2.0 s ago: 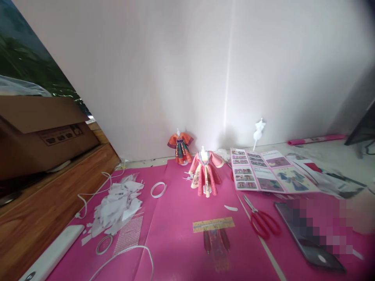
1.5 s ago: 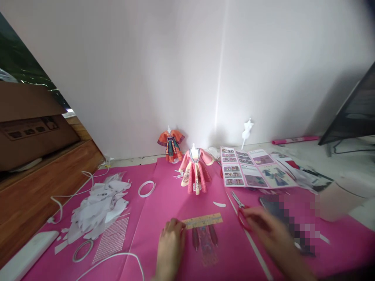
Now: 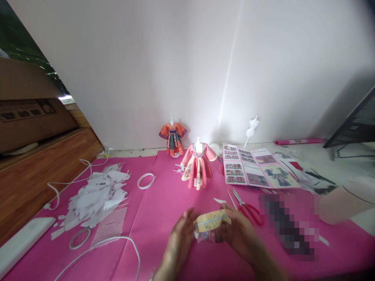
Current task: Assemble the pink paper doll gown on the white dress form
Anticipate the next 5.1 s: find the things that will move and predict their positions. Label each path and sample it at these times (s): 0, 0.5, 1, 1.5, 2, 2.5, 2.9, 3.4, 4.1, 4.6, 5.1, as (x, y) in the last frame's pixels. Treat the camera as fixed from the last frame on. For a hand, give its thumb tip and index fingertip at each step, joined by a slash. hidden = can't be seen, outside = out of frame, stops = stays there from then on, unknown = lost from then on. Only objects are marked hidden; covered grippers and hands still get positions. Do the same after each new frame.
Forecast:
yellow beaded sash with hanging patterned panels: (210, 224) (211, 232) (213, 239) (225, 245) (222, 244) (224, 248) (223, 244) (221, 245) (228, 250) (225, 253) (224, 255)
left hand: (186, 210)/(194, 209) (202, 233)/(197, 236) (202, 237)/(195, 238) (213, 236)/(211, 219) (228, 253)/(216, 258) (227, 255)/(215, 263) (217, 251)/(209, 259) (209, 251)/(204, 256) (214, 254)/(211, 226) (228, 265)/(213, 270) (227, 266)/(215, 277)
right hand: (223, 210)/(224, 213) (232, 215)/(233, 217) (232, 224)/(231, 210) (225, 226)/(219, 211) (222, 250)/(220, 216) (226, 247)/(224, 221) (231, 238)/(232, 215) (239, 235)/(235, 211) (232, 239)/(224, 212) (225, 247)/(223, 216) (229, 250)/(224, 218)

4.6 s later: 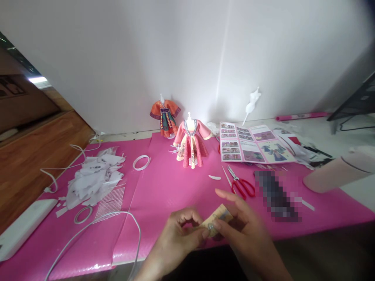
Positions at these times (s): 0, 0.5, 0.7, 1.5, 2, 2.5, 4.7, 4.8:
yellow beaded sash with hanging patterned panels: (213, 222) (212, 225) (211, 225) (212, 228) (212, 227) (212, 227) (209, 214) (210, 210)
left hand: (214, 233)/(201, 237) (213, 234)/(202, 243) (214, 235)/(203, 240) (214, 236)/(201, 243) (213, 233)/(200, 243) (214, 233)/(203, 244) (196, 212)/(192, 221) (193, 210)/(192, 215)
right hand: (212, 218)/(213, 191) (215, 222)/(213, 192) (211, 224)/(212, 194) (212, 224)/(214, 197) stops

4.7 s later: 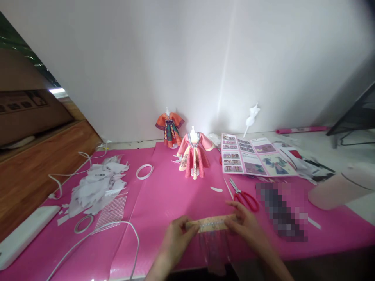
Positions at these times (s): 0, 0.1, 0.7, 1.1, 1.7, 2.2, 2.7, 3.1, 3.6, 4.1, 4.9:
pink doll gown on white dress form: (193, 153) (193, 153) (193, 153) (193, 153) (193, 153) (190, 151) (189, 158) (187, 185) (193, 215) (196, 235) (196, 239)
left hand: (198, 224)/(194, 234) (195, 222)/(194, 228) (188, 218)/(190, 216) (188, 217)/(190, 216) (188, 218)/(190, 217) (188, 218)/(189, 217) (186, 218)/(188, 217) (178, 224)/(182, 213) (175, 223)/(175, 205) (182, 223)/(187, 213) (195, 233)/(194, 228)

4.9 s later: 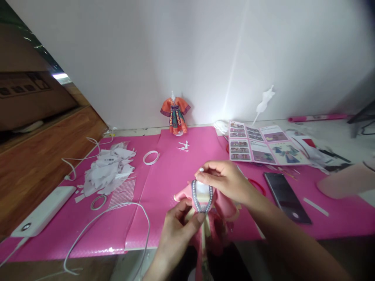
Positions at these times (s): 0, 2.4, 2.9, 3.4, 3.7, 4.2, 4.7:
yellow beaded sash with hanging patterned panels: hidden (221, 203) (253, 199) (205, 207) (209, 207) (216, 237) (204, 211)
pink doll gown on white dress form: (203, 219) (175, 220) (190, 212) (202, 218) (205, 217) (209, 211) (207, 218)
left hand: (203, 213)/(202, 209) (171, 208)/(169, 197) (188, 201)/(189, 195) (207, 207)/(206, 203) (211, 213)/(209, 208) (213, 211)/(210, 205) (212, 210)/(204, 205)
right hand: (195, 176)/(197, 180) (226, 198)/(230, 196) (255, 197)/(254, 188) (214, 205)/(210, 194) (219, 206)/(217, 194) (223, 234)/(211, 224) (214, 210)/(205, 195)

